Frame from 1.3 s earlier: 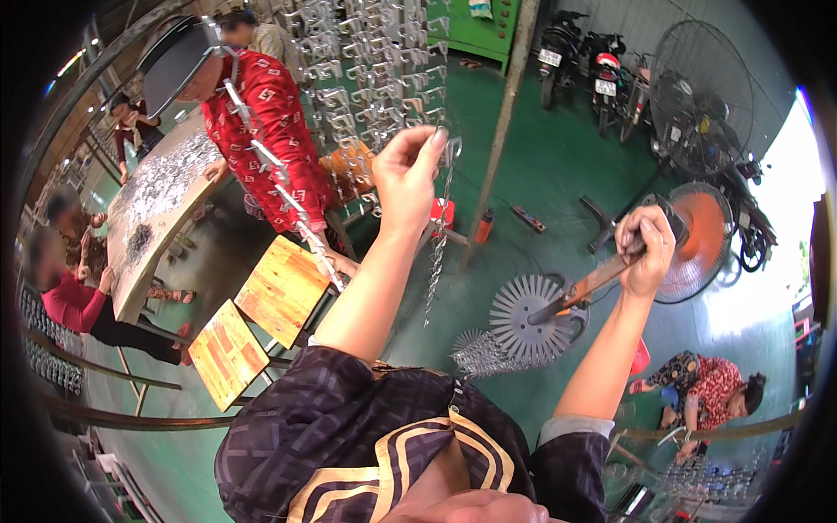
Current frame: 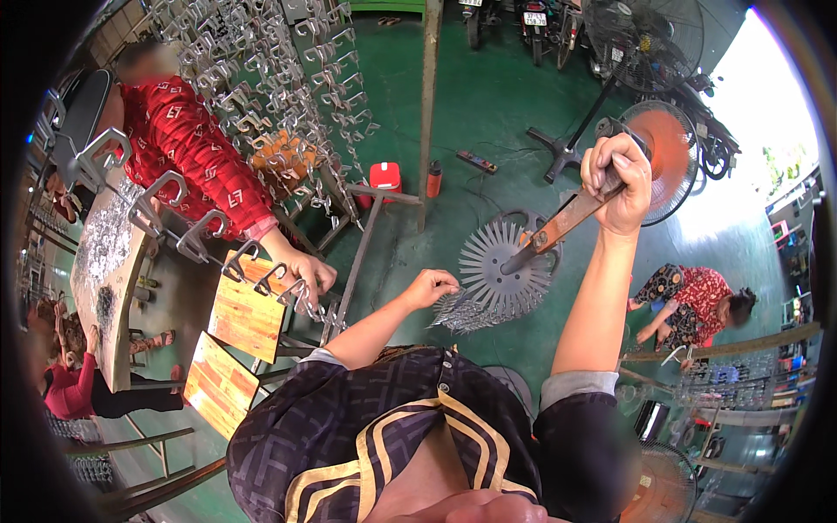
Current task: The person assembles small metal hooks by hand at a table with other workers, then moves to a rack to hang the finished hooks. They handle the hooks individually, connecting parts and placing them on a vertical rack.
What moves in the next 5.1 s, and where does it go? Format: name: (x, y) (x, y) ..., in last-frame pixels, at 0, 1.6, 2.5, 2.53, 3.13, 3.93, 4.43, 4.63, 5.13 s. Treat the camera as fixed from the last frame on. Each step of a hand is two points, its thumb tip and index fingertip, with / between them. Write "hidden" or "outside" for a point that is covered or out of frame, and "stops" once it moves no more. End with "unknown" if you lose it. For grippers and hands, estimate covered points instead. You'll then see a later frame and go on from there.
string of small metal hooks: (196, 239) (214, 178) (371, 252) (380, 256) (444, 306) hidden hidden hidden hidden
string of small metal hooks: hidden hidden hidden hidden hidden hidden (274, 71) (279, 63) (350, 124)

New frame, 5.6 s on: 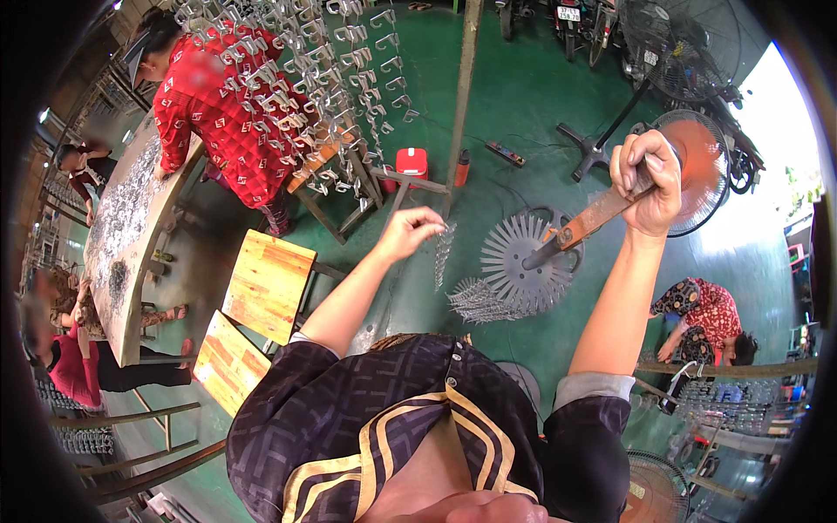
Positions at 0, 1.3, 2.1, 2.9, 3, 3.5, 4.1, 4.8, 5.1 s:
string of small metal hooks: (442, 256) (465, 292) (465, 291) (464, 291) (463, 290) (460, 286) (468, 290) stops
left hand: (440, 229)/(440, 228) (475, 277)/(476, 274) (482, 274)/(481, 271) (481, 268)/(481, 265) (480, 266)/(480, 263) (478, 263)/(475, 259) (482, 270)/(479, 269) stops
right hand: (655, 157)/(635, 160) (664, 168)/(642, 168) (665, 161)/(645, 160) (670, 158)/(649, 156) (669, 157)/(648, 152) (672, 162)/(651, 157) (668, 160)/(649, 160) stops

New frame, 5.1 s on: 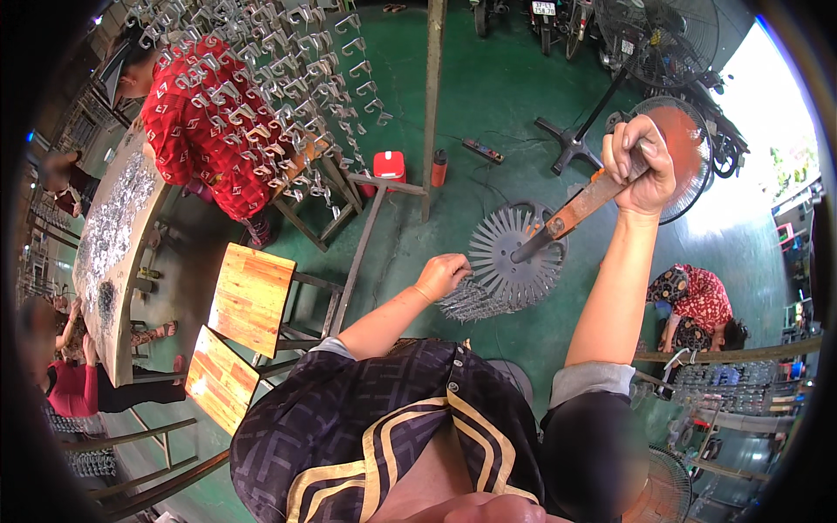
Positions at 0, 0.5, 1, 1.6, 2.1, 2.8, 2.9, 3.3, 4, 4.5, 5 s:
metal hanging rack with slotted disc and long handle: (535, 245) (531, 244) (529, 253) (529, 259) (526, 258) (531, 248) (536, 246) (540, 237) (543, 225) (531, 228) (522, 243)
string of small metal hooks: hidden hidden hidden (260, 56) (250, 78) (381, 241) (396, 255) (433, 268) (453, 285) hidden hidden
left hand: (468, 271)/(463, 268) (469, 272)/(461, 265) (344, 148)/(351, 145) unknown
right hand: (651, 146)/(630, 144) (646, 143)/(624, 142) (642, 143)/(622, 143) (638, 134)/(623, 138) (640, 137)/(621, 137) (636, 132)/(612, 130) (633, 129)/(610, 130) (628, 130)/(604, 130) (626, 126)/(601, 125) (623, 122)/(596, 125) (619, 115)/(601, 120)

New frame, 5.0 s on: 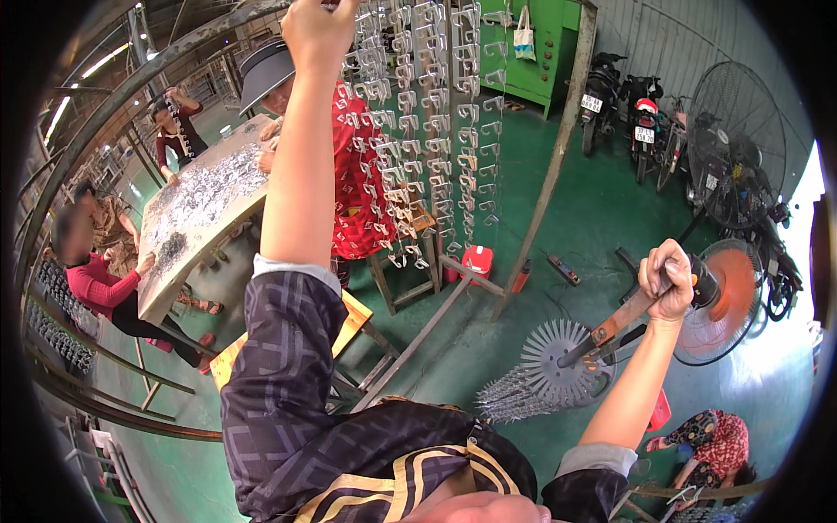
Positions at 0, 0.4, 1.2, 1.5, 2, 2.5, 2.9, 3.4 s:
metal hanging rack with slotted disc and long handle: (579, 352) (580, 353) (584, 347) (584, 344) (590, 333) (593, 329) (595, 329) (587, 339)
string of small metal hooks: (377, 144) (385, 146) (460, 242) (482, 317) (500, 362) (504, 377) (503, 374) hidden
left hand: outside outside (446, 148)/(447, 144) (482, 280)/(484, 278) (504, 353)/(506, 353) (509, 361)/(511, 360) (514, 363)/(516, 362) (490, 264)/(492, 260)

